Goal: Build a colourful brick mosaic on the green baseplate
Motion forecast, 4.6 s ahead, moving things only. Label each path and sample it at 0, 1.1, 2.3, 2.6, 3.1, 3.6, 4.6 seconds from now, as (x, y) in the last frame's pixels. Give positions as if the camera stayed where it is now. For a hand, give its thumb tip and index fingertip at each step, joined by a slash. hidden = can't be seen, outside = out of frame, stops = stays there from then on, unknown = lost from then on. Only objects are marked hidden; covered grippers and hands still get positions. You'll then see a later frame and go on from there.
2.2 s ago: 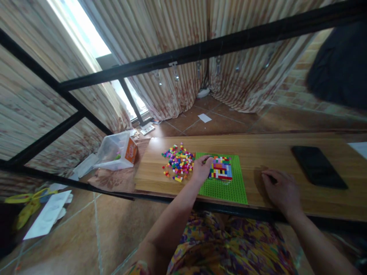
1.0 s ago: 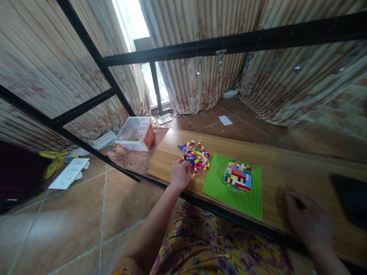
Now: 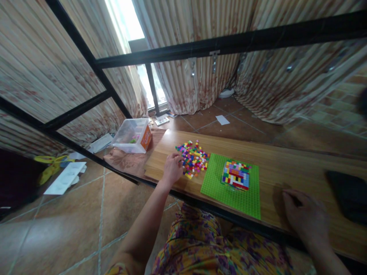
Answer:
left hand: (180, 162)/(185, 161) (188, 164)/(192, 164) (225, 172)/(232, 171) (220, 172)/(226, 172) (220, 171)/(223, 167) (226, 171)/(226, 167) (226, 171)/(226, 171)

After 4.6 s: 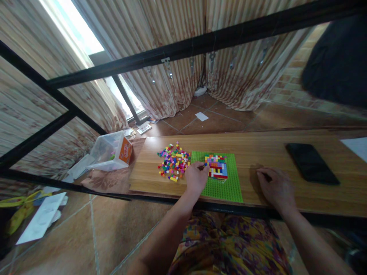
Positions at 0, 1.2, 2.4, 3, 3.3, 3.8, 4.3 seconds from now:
small orange brick: hidden hidden hidden (183, 171) (209, 185) (212, 186) (200, 168)
left hand: (207, 167)/(208, 167) (208, 163)/(209, 163) (169, 173)/(173, 171) (184, 173)/(185, 174) (211, 187)/(210, 186) (216, 190)/(213, 190) (201, 171)/(200, 170)
right hand: (259, 173)/(257, 173) (259, 173)/(258, 173) (259, 174)/(259, 174) (260, 173)/(260, 172) (225, 186)/(223, 181) (215, 189)/(213, 189) (217, 170)/(214, 170)

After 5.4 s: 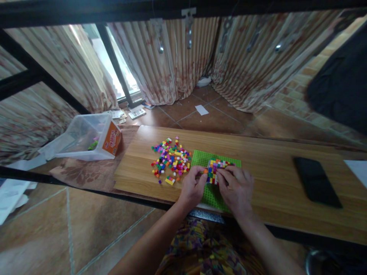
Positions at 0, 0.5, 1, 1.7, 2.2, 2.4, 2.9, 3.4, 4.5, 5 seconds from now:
small orange brick: (206, 171) (206, 171) (206, 171) (206, 172) (206, 172) (204, 171) (213, 184) (215, 175) (214, 169) (213, 169)
left hand: (206, 175)/(207, 174) (206, 175)/(206, 173) (206, 175)/(206, 173) (206, 176)/(206, 174) (207, 175)/(206, 173) (204, 173)/(203, 172) (218, 188)/(213, 189) (214, 181)/(212, 181) (206, 177)/(208, 173) (206, 177)/(207, 172)
right hand: (219, 173)/(218, 171) (216, 170)/(217, 171) (218, 168)/(219, 171) (218, 172)/(214, 169) (217, 172)/(211, 169) (218, 173)/(212, 168) (216, 190)/(211, 182) (216, 179)/(216, 173) (216, 173)/(216, 165) (215, 172)/(216, 171)

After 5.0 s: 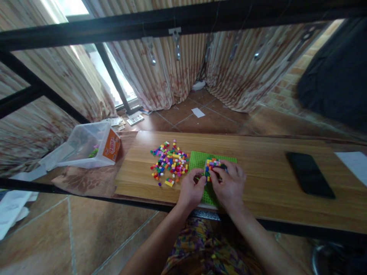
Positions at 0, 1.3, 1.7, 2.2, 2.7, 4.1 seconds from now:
left hand: (204, 177)/(205, 172) (204, 177)/(205, 172) (204, 178)/(205, 173) (203, 178)/(204, 172) (203, 178)/(205, 172) (209, 167)/(207, 160)
right hand: (211, 171)/(213, 171) (212, 170)/(210, 166) stops

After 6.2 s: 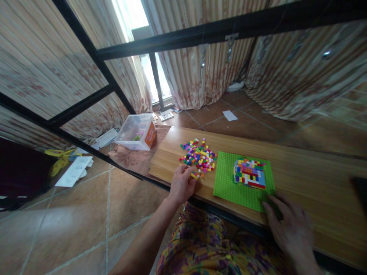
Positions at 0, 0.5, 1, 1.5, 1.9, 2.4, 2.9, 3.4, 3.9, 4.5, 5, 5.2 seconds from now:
small pale pink brick: hidden hidden hidden hidden (239, 189) (250, 175) (243, 165) hidden hidden hidden hidden hidden
small pink brick: hidden hidden hidden hidden hidden hidden hidden hidden hidden (202, 173) (224, 177) (249, 168)
left hand: (192, 179)/(196, 170) (194, 176)/(196, 173) (193, 175)/(197, 170) (200, 170)/(202, 170) (236, 189)/(239, 189) (236, 178)/(238, 172) (236, 174)/(240, 164) (236, 173)/(245, 164) (236, 177)/(244, 165) (196, 186)/(201, 187) (199, 185)/(203, 186) (199, 184)/(203, 186)
right hand: (267, 206)/(267, 197) (266, 205)/(268, 198) (266, 205)/(267, 197) (267, 204)/(267, 196) (251, 199)/(245, 192) (252, 175)/(247, 174) (246, 164)/(242, 165) (245, 162)/(244, 164) (246, 164)/(245, 165) (204, 178)/(201, 178) (225, 177)/(221, 178) (249, 171)/(245, 170)

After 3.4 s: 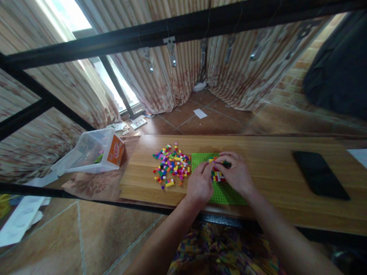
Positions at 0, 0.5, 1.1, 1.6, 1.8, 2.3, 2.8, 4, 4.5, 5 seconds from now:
small pink brick: hidden hidden (180, 182) (199, 182) (219, 167) (214, 164) (216, 163) hidden hidden hidden
left hand: (209, 174)/(216, 163) (211, 178)/(215, 165) (175, 199)/(180, 198) (177, 197)/(182, 197) (178, 196)/(182, 196) (178, 195)/(183, 195) (178, 195)/(183, 195) (179, 196)/(183, 196) (174, 193)/(178, 191) (170, 187)/(172, 181)
right hand: (215, 162)/(215, 163) (216, 163)/(216, 164) (182, 186)/(179, 187) (200, 182)/(197, 183) (219, 170)/(216, 169) (217, 165)/(214, 164) (218, 165)/(216, 163) (227, 166)/(224, 165) (235, 183)/(232, 178) (235, 183)/(232, 179)

